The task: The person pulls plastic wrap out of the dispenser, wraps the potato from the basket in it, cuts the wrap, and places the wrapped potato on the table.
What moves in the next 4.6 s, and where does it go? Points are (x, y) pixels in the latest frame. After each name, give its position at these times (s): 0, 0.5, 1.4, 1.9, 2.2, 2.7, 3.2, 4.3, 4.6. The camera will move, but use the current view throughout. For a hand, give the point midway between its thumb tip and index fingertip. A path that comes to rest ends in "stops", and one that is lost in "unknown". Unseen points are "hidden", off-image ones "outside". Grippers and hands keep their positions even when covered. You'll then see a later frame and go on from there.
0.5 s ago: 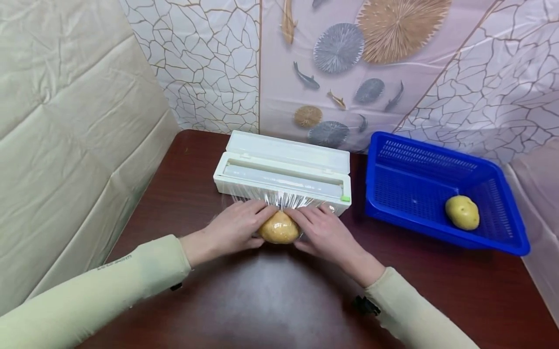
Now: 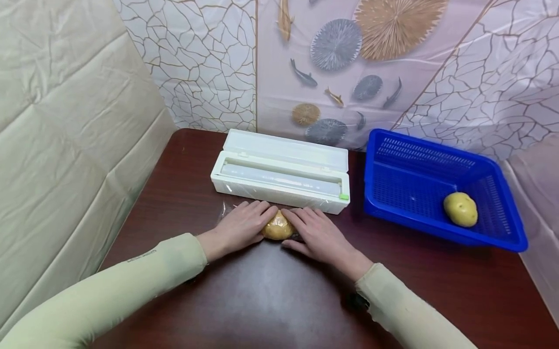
sheet of clear plastic wrap: (278, 217) (277, 216) (280, 215) (284, 217) (288, 217) (294, 220) stops
left hand: (275, 221) (281, 224) (283, 216) (282, 217) (286, 216) (313, 197) (342, 194) stops
right hand: (288, 225) (289, 222) (302, 218) (313, 222) (329, 220) (350, 220) (351, 209) (343, 197) (343, 197)

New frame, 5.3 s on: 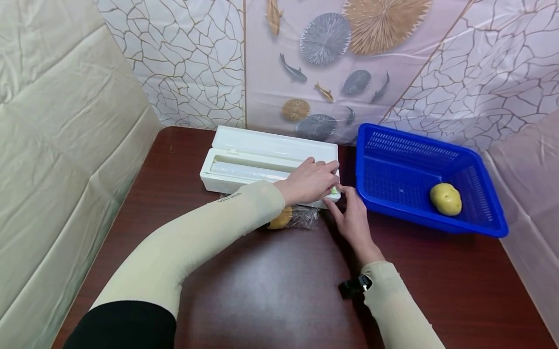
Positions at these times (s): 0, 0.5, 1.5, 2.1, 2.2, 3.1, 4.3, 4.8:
sheet of clear plastic wrap: (292, 217) (292, 217) (292, 217) (292, 217) (292, 217) (292, 217) (292, 217) (268, 209)
small green slide cutter: (334, 191) (326, 189) (272, 180) (233, 175) (232, 175) (205, 170) hidden hidden
left hand: (337, 188) (328, 187) (275, 179) (235, 171) (233, 171) (205, 166) (229, 183) (225, 194)
right hand: (336, 194) (334, 193) (335, 193) (334, 193) (334, 193) (334, 193) (330, 197) (328, 208)

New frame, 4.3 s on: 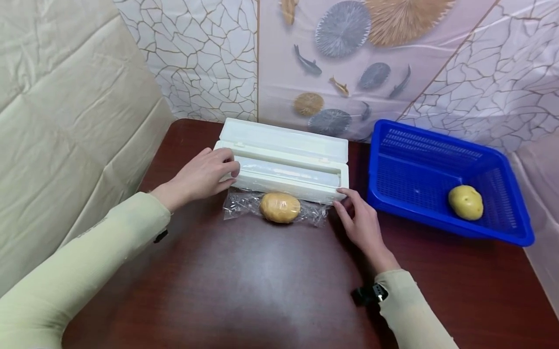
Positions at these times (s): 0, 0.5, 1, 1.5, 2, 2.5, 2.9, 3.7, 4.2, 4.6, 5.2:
tan oval potato: (280, 207) (280, 207) (280, 207) (280, 207) (280, 206) (284, 207) (289, 220) (289, 230) (290, 230) (295, 242) (298, 244)
sheet of clear plastic wrap: (277, 207) (276, 206) (276, 207) (278, 208) (284, 207) (294, 209) (297, 223) (285, 241) (285, 240) (292, 254) (294, 255)
left hand: (238, 178) (234, 189) (236, 203) (242, 203) (274, 203) (287, 209) (292, 223) (288, 213) (292, 222) (296, 234) (298, 237)
right hand: (342, 196) (339, 207) (336, 213) (329, 216) (337, 208) (318, 214) (321, 226) (323, 218) (325, 216) (328, 215) (323, 207)

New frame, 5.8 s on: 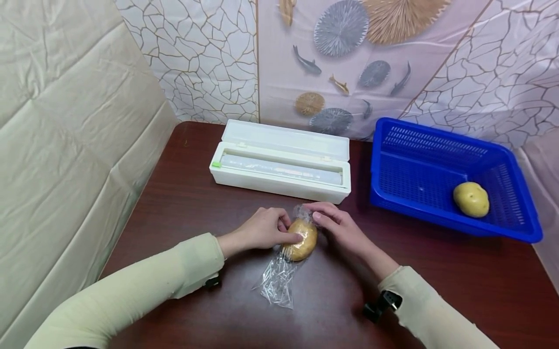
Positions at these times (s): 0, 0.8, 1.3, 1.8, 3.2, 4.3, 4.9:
sheet of clear plastic wrap: (292, 251) (288, 257) (288, 256) (287, 255) (291, 244) (298, 238) (295, 235)
right hand: (313, 210) (308, 230) (310, 228) (306, 233) (319, 227) (321, 240) (323, 250)

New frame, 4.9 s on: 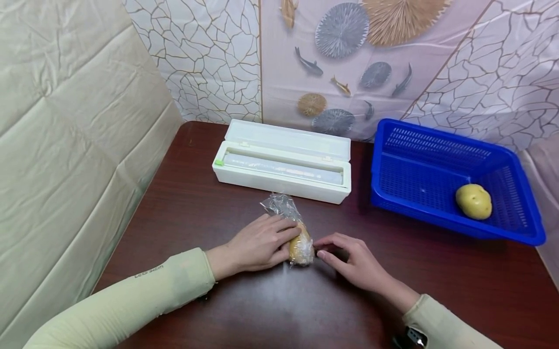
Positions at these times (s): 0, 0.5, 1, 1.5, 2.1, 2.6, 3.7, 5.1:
left hand: (301, 237) (304, 245) (305, 248) (305, 248) (306, 252) (304, 253) (300, 241) (298, 238)
right hand: (322, 248) (325, 235) (323, 212) (320, 210) (315, 205) (320, 199) (312, 209) (310, 245)

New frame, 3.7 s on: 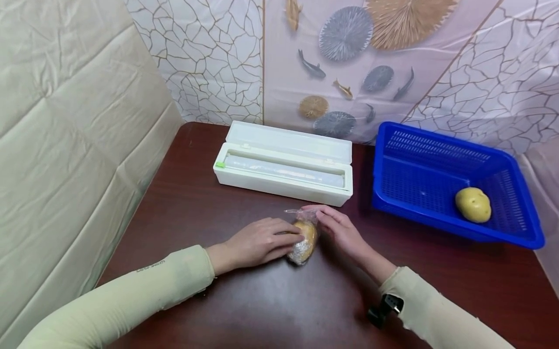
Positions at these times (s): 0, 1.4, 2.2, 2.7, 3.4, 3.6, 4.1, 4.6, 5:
tan oval potato: (302, 241) (299, 244) (301, 241) (300, 236) (302, 234) (302, 233) (303, 232) (301, 227) (306, 226)
left hand: (303, 244) (300, 241) (298, 234) (294, 230) (298, 235) (299, 233) (297, 226) (295, 222) (287, 210)
right hand: (314, 211) (312, 248) (311, 240) (308, 235) (310, 232) (311, 231) (314, 234) (305, 228) (313, 226)

